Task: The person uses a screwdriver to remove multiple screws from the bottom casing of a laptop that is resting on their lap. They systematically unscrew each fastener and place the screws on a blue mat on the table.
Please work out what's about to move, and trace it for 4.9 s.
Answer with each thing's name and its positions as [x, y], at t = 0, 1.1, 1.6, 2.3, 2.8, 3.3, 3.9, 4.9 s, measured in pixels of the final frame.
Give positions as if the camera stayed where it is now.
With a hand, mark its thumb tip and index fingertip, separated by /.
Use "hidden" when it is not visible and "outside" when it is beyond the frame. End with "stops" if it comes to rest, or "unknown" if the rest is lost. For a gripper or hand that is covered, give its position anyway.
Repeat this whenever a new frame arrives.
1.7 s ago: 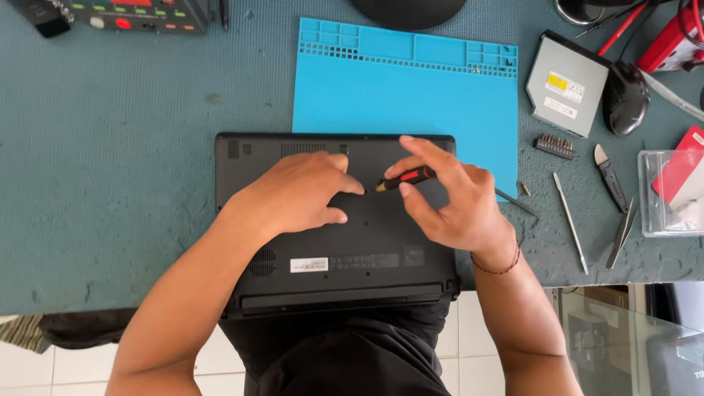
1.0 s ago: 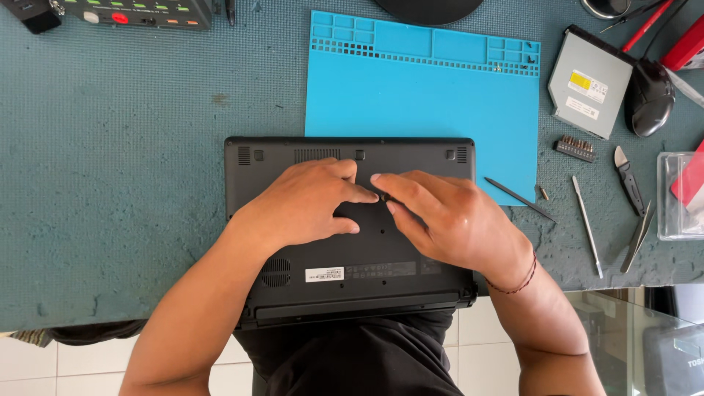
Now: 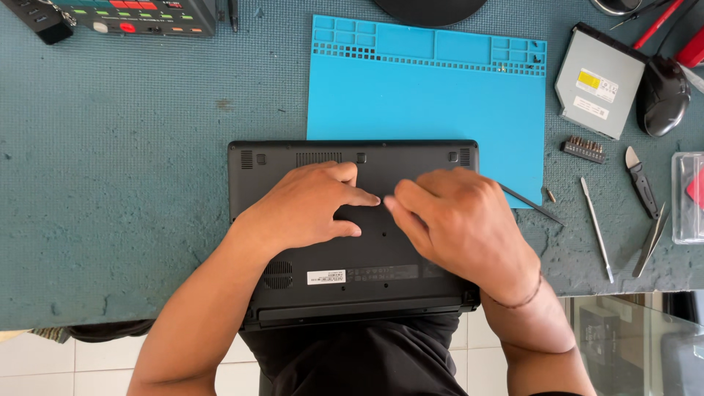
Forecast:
right hand: [393, 197]/[424, 215] [386, 186]/[409, 197] [385, 201]/[425, 223] [376, 214]/[403, 195] [389, 205]/[395, 192] [384, 197]/[420, 205] [384, 209]/[417, 203] [386, 208]/[400, 201]

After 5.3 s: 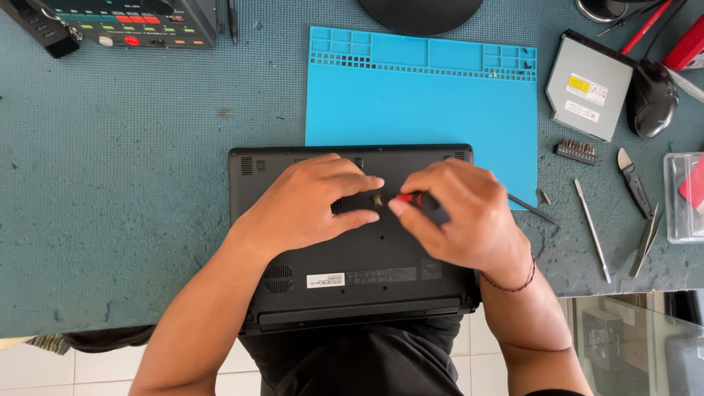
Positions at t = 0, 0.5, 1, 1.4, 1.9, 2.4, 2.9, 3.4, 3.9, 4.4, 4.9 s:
black and red screwdriver: [407, 199] [426, 165] [419, 180] [438, 159] [430, 163] [427, 164] [391, 165] [301, 203] [274, 209] [270, 208] [277, 208]
tiny screw: hidden hidden hidden [368, 173] [357, 172] [356, 177] [307, 197] [262, 215] hidden hidden hidden
left hand: [373, 216]/[382, 183] [373, 184]/[379, 171] [369, 209]/[368, 211] [346, 180]/[335, 179] [353, 178]/[350, 169] [350, 179]/[351, 178] [317, 196]/[325, 171] [249, 216]/[246, 184] [253, 205]/[249, 178] [257, 216]/[254, 195] [255, 217]/[251, 194]
right hand: [392, 198]/[405, 190] [439, 143]/[444, 156] [411, 175]/[433, 168] [458, 143]/[475, 145] [441, 150]/[461, 152] [437, 148]/[453, 154] [396, 165]/[406, 154] [298, 202]/[304, 196] [268, 210]/[276, 206] [279, 211]/[264, 190] [276, 210]/[284, 196]

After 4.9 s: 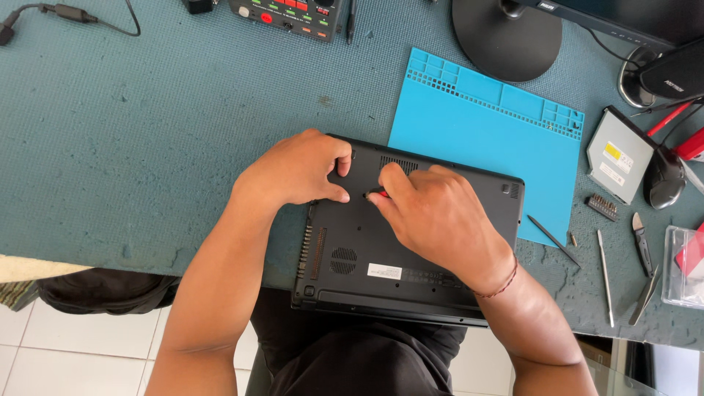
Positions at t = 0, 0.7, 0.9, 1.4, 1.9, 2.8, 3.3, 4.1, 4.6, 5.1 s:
right hand: [379, 195]/[387, 185] [369, 195]/[384, 186] [365, 191]/[386, 181] [369, 197]/[376, 176] [372, 195]/[388, 188] [366, 197]/[394, 185] [378, 199]/[386, 187] [368, 186]/[399, 191] [384, 199]/[384, 192] [379, 198]/[371, 170]

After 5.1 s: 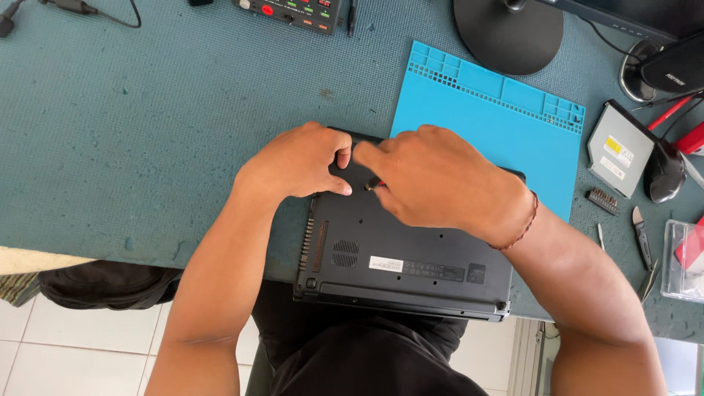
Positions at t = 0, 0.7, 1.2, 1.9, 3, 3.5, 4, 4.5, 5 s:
black and red screwdriver: [376, 184] [371, 186] [375, 189] hidden [418, 176] [439, 204] [441, 202] [447, 206] [448, 209]
left hand: [339, 194]/[338, 171] [340, 193]/[336, 172] [340, 193]/[337, 171] [340, 193]/[337, 172] [356, 199]/[377, 177] [406, 197]/[412, 187] [403, 187]/[410, 184] [414, 187]/[415, 191] [421, 187]/[423, 190]
right hand: [381, 189]/[373, 162] [375, 178]/[397, 172] [382, 196]/[371, 172] [375, 179]/[397, 168] [406, 178]/[405, 171] [452, 201]/[448, 198] [448, 201]/[446, 195] [453, 209]/[454, 202] [457, 208]/[449, 204]

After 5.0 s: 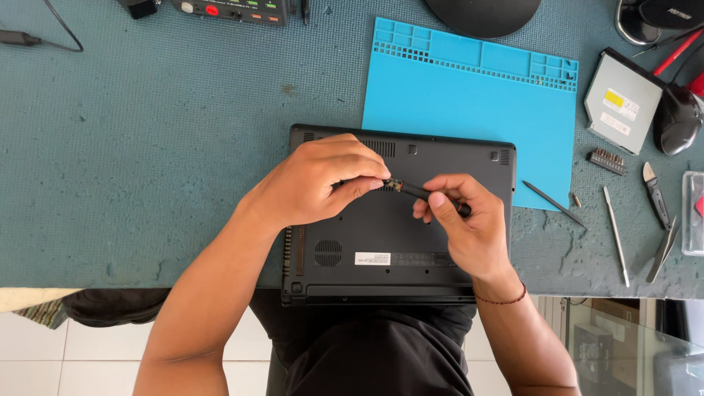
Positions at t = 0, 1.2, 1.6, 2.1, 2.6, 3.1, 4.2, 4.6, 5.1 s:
black and red screwdriver: [425, 195] [434, 185] [431, 201] [430, 205] [426, 208] [420, 204] [293, 186] [281, 190] [280, 195]
tiny screw: hidden [382, 163] [375, 184] [376, 190] [372, 199] [366, 206] [260, 205] hidden hidden
left hand: [383, 178]/[386, 181] [353, 157]/[342, 166] [378, 188]/[371, 184] [372, 190]/[371, 193] [365, 200]/[366, 202] [360, 209]/[360, 209] [295, 183]/[274, 138] [300, 182]/[270, 135] [296, 180]/[287, 131]
right hand: [434, 192]/[426, 189] [455, 184]/[442, 184] [451, 196]/[437, 197] [444, 197]/[433, 200] [440, 199]/[429, 206] [425, 204]/[425, 201] [298, 191]/[292, 182] [289, 191]/[283, 190] [289, 197]/[286, 188]

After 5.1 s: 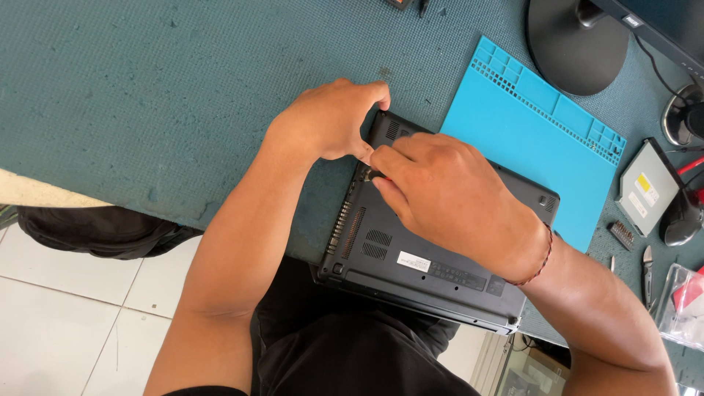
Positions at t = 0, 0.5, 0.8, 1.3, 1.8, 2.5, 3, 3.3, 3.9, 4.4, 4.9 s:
left hand: [374, 164]/[379, 112] [375, 165]/[380, 112] [374, 166]/[379, 112] [373, 166]/[379, 113] [374, 166]/[379, 112] [375, 167]/[377, 108] [369, 160]/[376, 110] [370, 157]/[378, 108] [372, 167]/[376, 108] [349, 148]/[376, 108] [373, 159]/[377, 109]
right hand: [382, 179]/[383, 170] [376, 178]/[415, 179] [377, 188]/[399, 170] [373, 163]/[422, 187] [377, 186]/[402, 169] [391, 195]/[381, 162] [364, 169]/[407, 175] [376, 187]/[365, 151] [375, 181]/[392, 157] [389, 187]/[361, 162] [380, 190]/[371, 161]

